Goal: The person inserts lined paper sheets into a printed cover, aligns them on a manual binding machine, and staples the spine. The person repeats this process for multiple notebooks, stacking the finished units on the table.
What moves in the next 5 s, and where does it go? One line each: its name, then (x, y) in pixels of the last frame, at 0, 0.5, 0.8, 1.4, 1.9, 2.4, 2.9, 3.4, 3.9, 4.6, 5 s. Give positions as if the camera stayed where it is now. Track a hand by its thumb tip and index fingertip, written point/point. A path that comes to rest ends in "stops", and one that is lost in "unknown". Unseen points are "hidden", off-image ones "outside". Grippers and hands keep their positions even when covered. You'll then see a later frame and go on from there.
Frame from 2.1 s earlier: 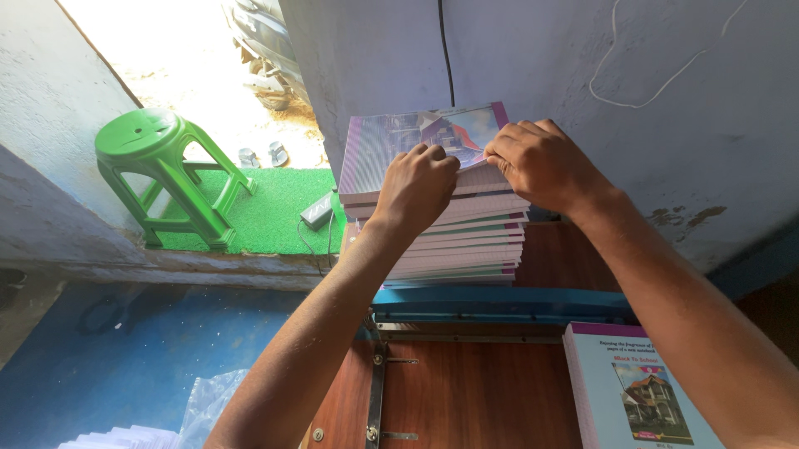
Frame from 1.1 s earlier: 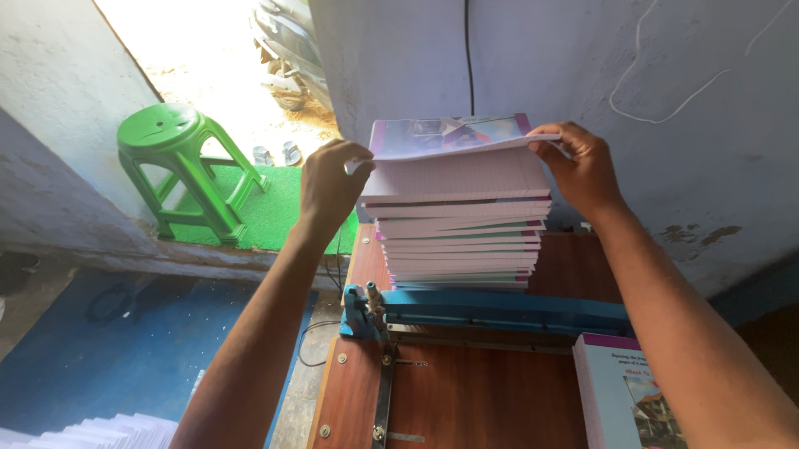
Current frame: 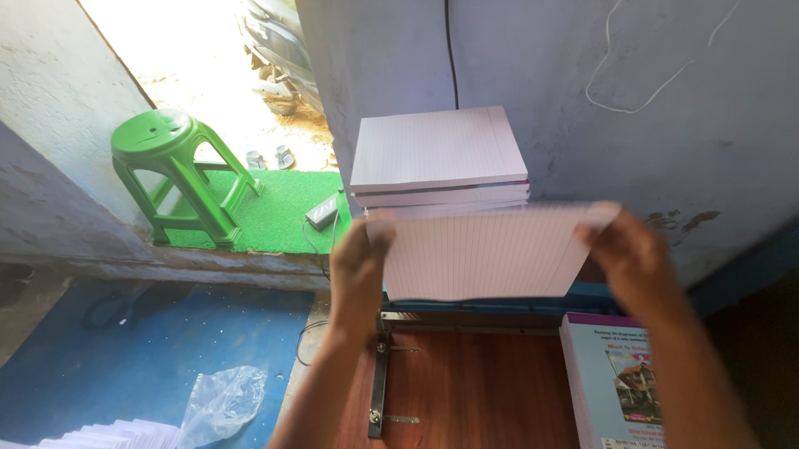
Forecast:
lined sheets with printed cover: (481, 253) (476, 350) (476, 355) (474, 350) (476, 350) (474, 352) (476, 343) (465, 375) (458, 369) (453, 369) (450, 367)
left hand: (389, 234)/(394, 223) (407, 343)/(412, 337) (408, 351)/(404, 330) (406, 345)/(410, 339) (407, 344)/(411, 340) (408, 347)/(411, 343) (405, 357)/(413, 349) (398, 404)/(408, 390) (397, 400)/(408, 380) (407, 414)/(383, 400) (410, 415)/(415, 410)
right hand: (579, 228)/(580, 227) (544, 342)/(538, 337) (545, 354)/(540, 329) (543, 345)/(534, 338) (544, 343)/(536, 332) (580, 339)/(552, 340) (564, 351)/(555, 347) (547, 402)/(546, 395) (527, 390)/(531, 388) (521, 395)/(527, 387) (520, 396)/(519, 389)

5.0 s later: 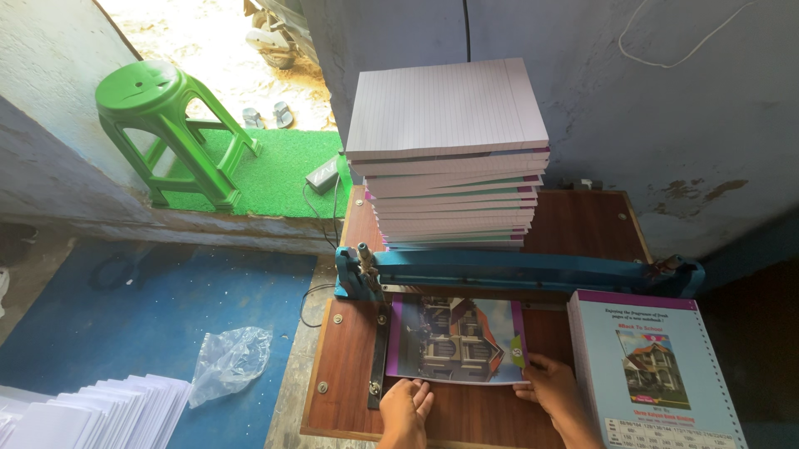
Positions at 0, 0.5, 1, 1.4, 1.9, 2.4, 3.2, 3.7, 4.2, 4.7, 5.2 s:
lined sheets with printed cover: (454, 338) (456, 337) (459, 338) (458, 339) (456, 340) (453, 338) (452, 338) (452, 338) (451, 339) (458, 345) (469, 355)
left hand: (413, 384)/(418, 379) (413, 378)/(418, 378) (422, 374)/(429, 376) (422, 376)/(427, 375) (423, 376)/(428, 376) (417, 376)/(424, 379) (416, 376)/(423, 377) (416, 375)/(422, 376) (416, 376)/(421, 378) (417, 386)/(423, 386) (469, 427)/(448, 395)
right hand: (526, 368)/(524, 360) (529, 368)/(525, 356) (532, 368)/(528, 357) (518, 356)/(529, 344) (519, 353)/(516, 337) (513, 351)/(516, 335) (508, 352)/(511, 337) (510, 352)/(512, 337) (513, 348)/(514, 335) (520, 363)/(524, 357) (530, 375)/(527, 372)

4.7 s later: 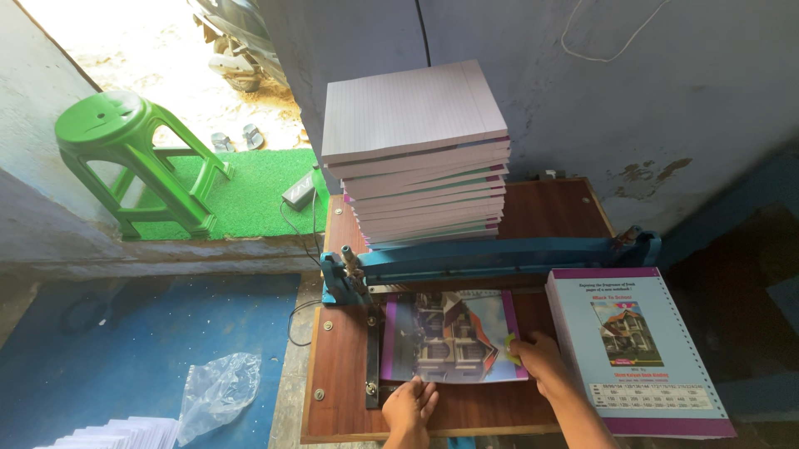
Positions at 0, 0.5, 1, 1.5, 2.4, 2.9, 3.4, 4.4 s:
lined sheets with printed cover: (451, 335) (463, 342) (476, 326) (497, 277) (620, 329) (655, 339) stops
left hand: (415, 380)/(422, 381) (470, 410)/(446, 383) (455, 351)/(458, 336) (456, 310)/(454, 300) (561, 317)/(561, 320) (596, 328)/(594, 331) (601, 330)/(591, 327) (645, 329)/(577, 322)
right hand: (511, 345)/(514, 340) (521, 354)/(518, 351) (528, 317)/(521, 314) (529, 297)/(529, 271) (660, 319)/(657, 320) (689, 329)/(693, 331) (689, 335)/(692, 321) (674, 305)/(678, 325)

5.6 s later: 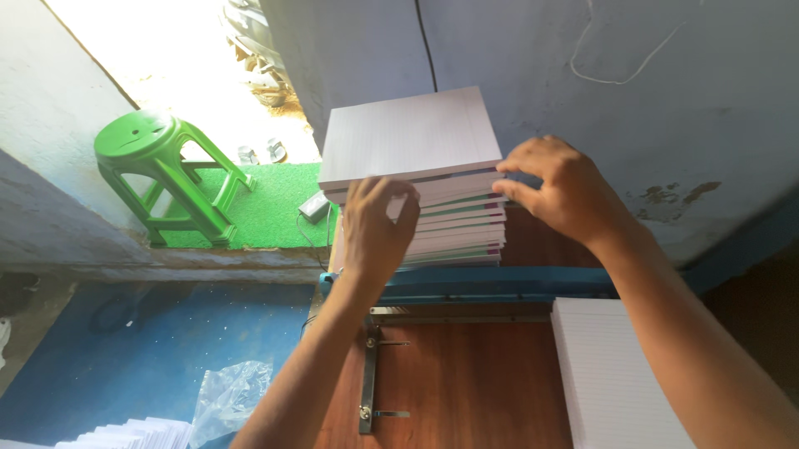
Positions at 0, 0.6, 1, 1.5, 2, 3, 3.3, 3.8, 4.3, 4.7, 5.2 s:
bunch of white lined sheets: (408, 136) (408, 136) (409, 141) (407, 140) (407, 140) (409, 139) (414, 129) (416, 80) (451, 164) (471, 306) (471, 361)
left hand: (413, 199)/(411, 194) (384, 179)/(382, 168) (387, 176)/(384, 168) (425, 173)/(419, 158) (436, 171)/(432, 167) (424, 163)/(422, 156) (331, 162)/(336, 153) (309, 68)/(301, 62) (326, 141)/(326, 131) (382, 306)/(385, 298) (399, 367)/(401, 355)
right hand: (496, 190)/(502, 169) (462, 173)/(463, 167) (461, 171)/(464, 165) (458, 159)/(461, 158) (458, 162)/(462, 164) (475, 142)/(472, 137) (475, 128)/(475, 125) (497, 47)/(498, 36) (553, 111)/(560, 101) (561, 296)/(558, 291) (545, 358)/(534, 349)

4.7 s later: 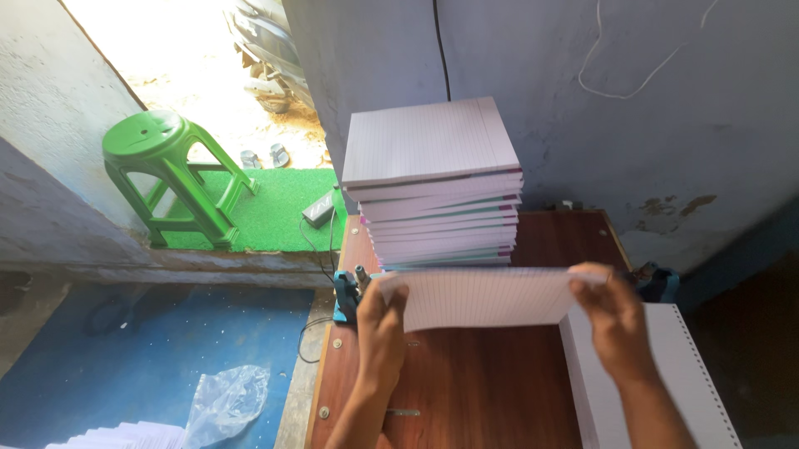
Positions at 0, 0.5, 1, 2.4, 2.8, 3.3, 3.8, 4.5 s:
bunch of white lined sheets: (484, 297) (482, 355) (480, 352) (479, 357) (469, 370) (461, 370) (455, 360) (450, 359)
left hand: (406, 292)/(408, 284) (414, 355)/(416, 344) (413, 350)/(417, 345) (406, 356)/(411, 348) (392, 400)/(409, 374) (391, 401)/(411, 378) (396, 394)/(401, 365) (407, 403)/(401, 398)
right hand: (577, 284)/(573, 280) (555, 347)/(543, 340) (553, 349)/(538, 343) (565, 350)/(558, 351) (548, 382)/(542, 382) (526, 397)/(524, 394) (520, 383)/(519, 381) (517, 382)/(524, 375)

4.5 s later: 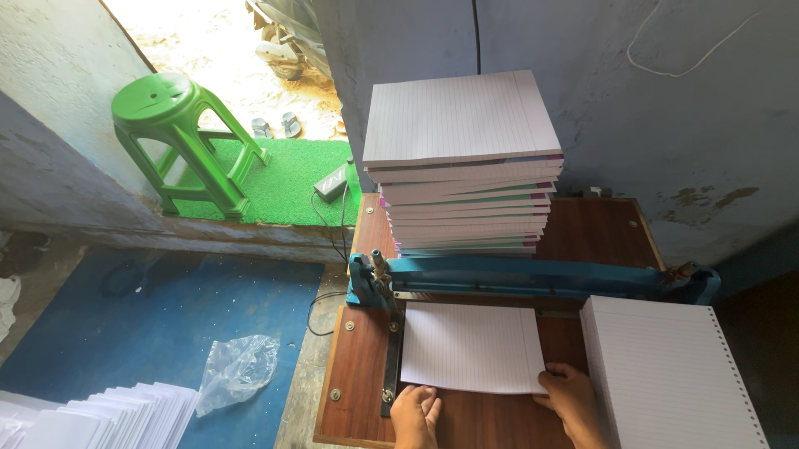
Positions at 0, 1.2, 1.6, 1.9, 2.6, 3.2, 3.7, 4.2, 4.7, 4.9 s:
left hand: (425, 390)/(418, 384) (425, 378)/(424, 378) (424, 377)/(426, 375) (425, 381)/(426, 379) (421, 383)/(425, 381) (419, 382)/(423, 381) (420, 381)/(424, 380) (421, 380)/(424, 380) (422, 399)/(421, 392) (463, 423)/(458, 402)
right hand: (541, 376)/(548, 369) (527, 400)/(541, 371) (527, 395)/(546, 370) (523, 397)/(541, 374) (514, 392)/(536, 370) (515, 395)/(536, 371) (515, 394)/(535, 370) (515, 395)/(538, 374) (536, 389)/(554, 373) (537, 393)/(529, 387)

